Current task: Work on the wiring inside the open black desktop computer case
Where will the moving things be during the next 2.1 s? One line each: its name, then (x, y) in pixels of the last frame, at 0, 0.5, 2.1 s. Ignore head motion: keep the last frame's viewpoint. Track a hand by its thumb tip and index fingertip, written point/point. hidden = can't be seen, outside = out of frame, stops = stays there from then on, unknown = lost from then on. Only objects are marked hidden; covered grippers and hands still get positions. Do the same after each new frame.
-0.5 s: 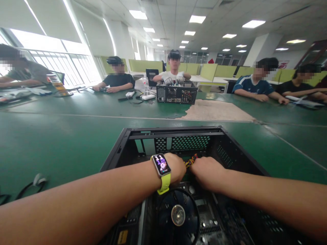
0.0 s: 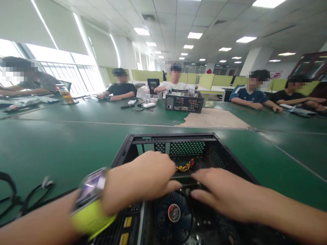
black computer case with black fan and mesh panel: (176, 191) (189, 117) (188, 98)
left hand: (169, 195)/(164, 187) (182, 131)/(183, 125) (171, 187)/(168, 195)
right hand: (199, 200)/(194, 188) (201, 135)/(201, 126) outside

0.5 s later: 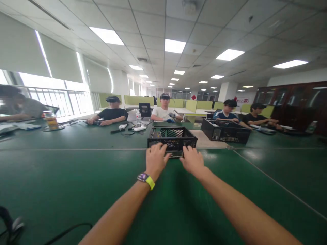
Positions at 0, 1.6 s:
black computer case with black fan and mesh panel: (172, 140) (171, 125)
left hand: (167, 152)/(168, 147) (158, 205)/(155, 216)
right hand: (183, 154)/(183, 147) (288, 190)/(287, 181)

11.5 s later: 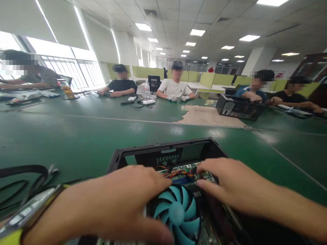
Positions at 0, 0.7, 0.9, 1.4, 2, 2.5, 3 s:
black computer case with teal fan: (174, 197) (177, 203) stops
left hand: (163, 220)/(168, 191) (182, 187)/(181, 190) (175, 188)/(179, 194) (173, 181)/(168, 185) (178, 166)/(178, 169) (161, 175)/(168, 175) (174, 177)/(176, 171)
right hand: (202, 189)/(197, 183) (202, 183)/(208, 176) (204, 183)/(206, 182) (210, 182)/(207, 178) (172, 162)/(175, 161) outside unknown

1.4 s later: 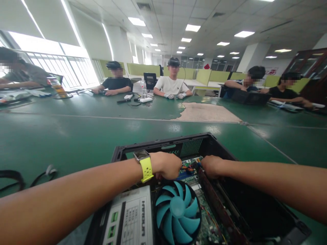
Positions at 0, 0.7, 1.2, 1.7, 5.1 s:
large black computer case with red graphics card: hidden hidden outside outside (265, 169)
left hand: (174, 176)/(170, 180) (179, 161)/(178, 164) (162, 171)/(168, 171) (176, 170)/(178, 164) (164, 139)/(167, 128)
right hand: (209, 176)/(206, 172) (173, 157)/(175, 157) outside/(207, 240) unknown

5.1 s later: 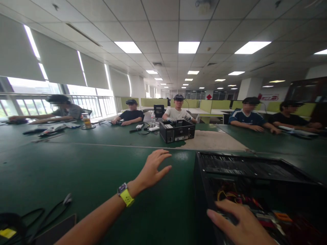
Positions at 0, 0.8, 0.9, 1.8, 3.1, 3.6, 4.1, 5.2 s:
large black computer case with red graphics card: (261, 201) (211, 225) (211, 225) (211, 225) (206, 228) (188, 215) (187, 211) (187, 211)
bundle of multicolored power wires: (232, 195) (232, 195) (232, 195) (232, 195) (232, 195) (232, 195) (179, 178) (168, 174)
left hand: (170, 168)/(172, 157) outside/(207, 227) (189, 244)/(202, 215) (188, 203)/(187, 194) outside outside (172, 199)/(178, 199) (164, 185)/(164, 187)
right hand: (212, 212)/(213, 207) (213, 210)/(210, 201) (212, 206)/(211, 198) (222, 212)/(228, 212) unknown

